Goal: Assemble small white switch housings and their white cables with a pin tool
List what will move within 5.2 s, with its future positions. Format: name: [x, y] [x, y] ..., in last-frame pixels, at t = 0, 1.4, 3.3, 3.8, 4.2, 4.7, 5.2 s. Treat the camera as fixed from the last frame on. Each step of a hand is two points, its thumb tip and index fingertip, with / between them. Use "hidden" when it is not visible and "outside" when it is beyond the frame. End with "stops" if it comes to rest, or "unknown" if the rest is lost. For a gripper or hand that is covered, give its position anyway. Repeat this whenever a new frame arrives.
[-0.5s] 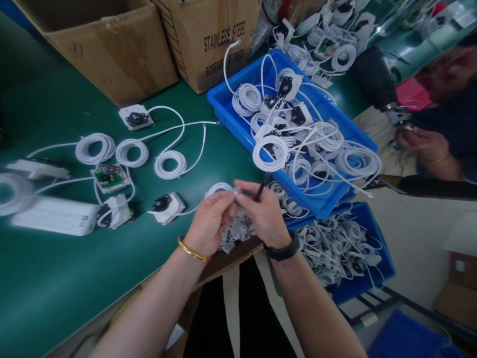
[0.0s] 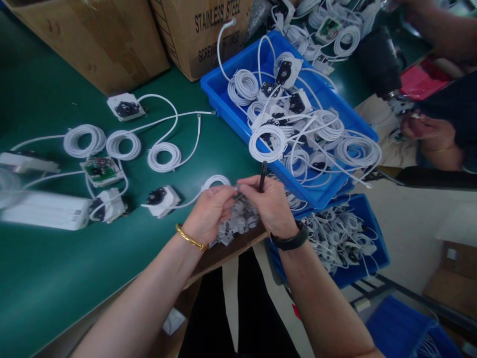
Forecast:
dark metal pin tool: [262, 176] [262, 176] [263, 194] [259, 203] [256, 196] [246, 185] [254, 176]
white switch housing with coiled cable: [215, 185] [187, 205] [216, 189] [215, 193] [214, 197] [213, 199] [218, 194]
left hand: [240, 188]/[233, 198] [241, 190]/[241, 192] [241, 210]/[244, 225] [240, 221]/[246, 225] [235, 217]/[239, 225] [229, 211]/[232, 226] [229, 201]/[236, 209]
right hand: [238, 186]/[237, 184] [245, 185]/[243, 190] [248, 194]/[241, 200] [238, 198]/[233, 205] [228, 199]/[228, 205] [222, 199]/[227, 171] [231, 180]/[227, 170]

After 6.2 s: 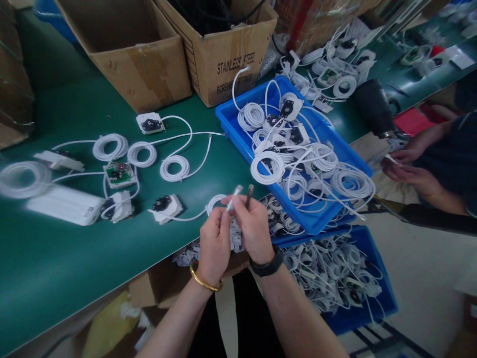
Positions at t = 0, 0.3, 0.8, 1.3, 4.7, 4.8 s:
dark metal pin tool: [248, 196] [245, 197] [242, 199] hidden [201, 223] [194, 220]
white switch housing with coiled cable: [174, 168] [174, 168] [174, 168] [174, 168] [147, 232] [148, 239]
left hand: [228, 212]/[233, 219] [229, 214]/[234, 212] [226, 214]/[227, 216] [213, 222]/[211, 209] [150, 259]/[163, 260] [158, 264]/[171, 258]

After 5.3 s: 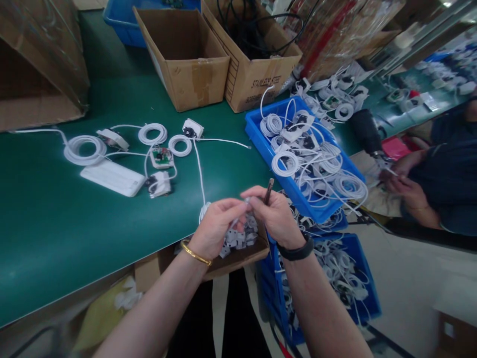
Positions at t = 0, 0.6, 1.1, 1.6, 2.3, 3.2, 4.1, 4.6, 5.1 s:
white switch housing with coiled cable: [205, 212] [211, 210] [209, 211] [207, 209] [203, 201] [202, 204] [205, 208] [208, 208] [219, 208]
left hand: [251, 204]/[252, 211] [255, 203]/[250, 208] [251, 203]/[250, 207] [247, 197]/[246, 200] [241, 194]/[242, 197] [242, 196]/[242, 200] [243, 202]/[243, 205] [244, 205]/[244, 196] [252, 209]/[254, 217]

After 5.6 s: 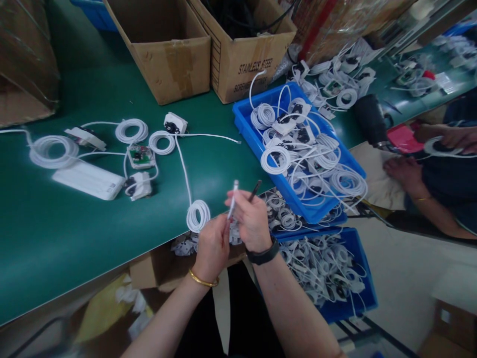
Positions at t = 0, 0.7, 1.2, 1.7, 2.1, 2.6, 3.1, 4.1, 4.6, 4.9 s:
dark metal pin tool: [254, 191] [247, 201] [255, 202] [252, 198] [250, 196] [254, 196] [250, 199] [255, 200] stops
white switch housing with coiled cable: [198, 216] [196, 205] [201, 203] [202, 198] [205, 201] [203, 199] [204, 202] [206, 204] [208, 201] [206, 199]
left hand: [228, 223]/[233, 226] [230, 207]/[230, 192] [234, 210]/[236, 200] [231, 205]/[232, 201] [236, 204]/[235, 196] [231, 204]/[236, 196] [235, 206]/[241, 193] [241, 211]/[246, 201] [236, 211]/[241, 201] [237, 209]/[240, 200]
right hand: [234, 191]/[230, 195] [231, 203]/[232, 214] [235, 207]/[236, 216] [235, 206]/[230, 207] [236, 202]/[233, 203] [234, 201]/[236, 210] [236, 200]/[232, 207] [241, 208]/[243, 211] stops

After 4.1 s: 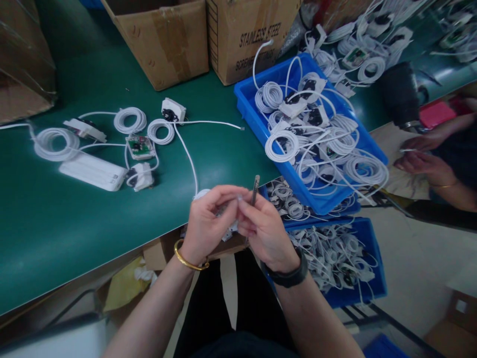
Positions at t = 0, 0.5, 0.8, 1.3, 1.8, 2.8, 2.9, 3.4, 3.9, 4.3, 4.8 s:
dark metal pin tool: [254, 191] [257, 192] [254, 189] [255, 187] [258, 190] [261, 187] [260, 188] [278, 197] [289, 222] [294, 225] [287, 220]
white switch housing with coiled cable: [200, 196] [203, 192] [201, 190] [203, 187] [211, 186] [213, 187] [213, 188] [216, 200] [213, 205] [212, 207] [206, 203]
left hand: [239, 203]/[245, 192] [234, 203]/[240, 192] [235, 201]/[239, 191] [235, 200]/[238, 192] [232, 199]/[234, 189] [239, 195]/[243, 185] [239, 195]/[243, 184] [257, 203]/[262, 188] [266, 221]/[261, 215] [266, 223]/[266, 225] [258, 220]/[258, 224]
right hand: [238, 200]/[242, 202] [236, 200]/[240, 205] [235, 199]/[239, 203] [237, 197]/[241, 201] [237, 195]/[237, 201] [240, 195]/[246, 196] [242, 195]/[247, 194] [258, 198]/[257, 182] [267, 218]/[271, 209] [265, 224]/[270, 213] [267, 220]/[268, 216]

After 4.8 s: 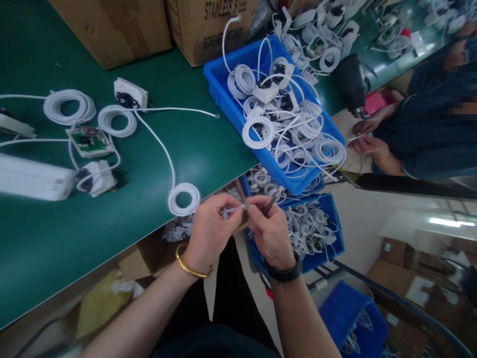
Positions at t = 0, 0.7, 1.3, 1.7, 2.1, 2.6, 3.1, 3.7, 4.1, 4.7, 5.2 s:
dark metal pin tool: [269, 204] [273, 212] [274, 209] [273, 206] [269, 203] [274, 198] [273, 193] [274, 186] [272, 186] [270, 180] [269, 180]
white switch housing with coiled cable: [183, 199] [184, 199] [187, 199] [187, 198] [185, 197] [189, 197] [192, 199] [197, 194] stops
left hand: [241, 208]/[241, 213] [249, 211]/[241, 218] [240, 209]/[242, 214] [239, 204]/[246, 206] [239, 205]/[240, 205] [244, 202]/[246, 205] [248, 199]/[252, 200] [250, 196]/[253, 197] [248, 197]/[248, 198] [249, 195]/[249, 196] [247, 193]/[248, 191]
right hand: [250, 207]/[250, 203] [249, 213]/[251, 212] [248, 211]/[250, 209] [248, 208]/[249, 206] [247, 203]/[247, 200] [251, 201]/[251, 199] [254, 195]/[252, 196] [256, 191]/[255, 192] [254, 190]/[254, 194] [255, 184]/[253, 191] [251, 186]/[252, 191]

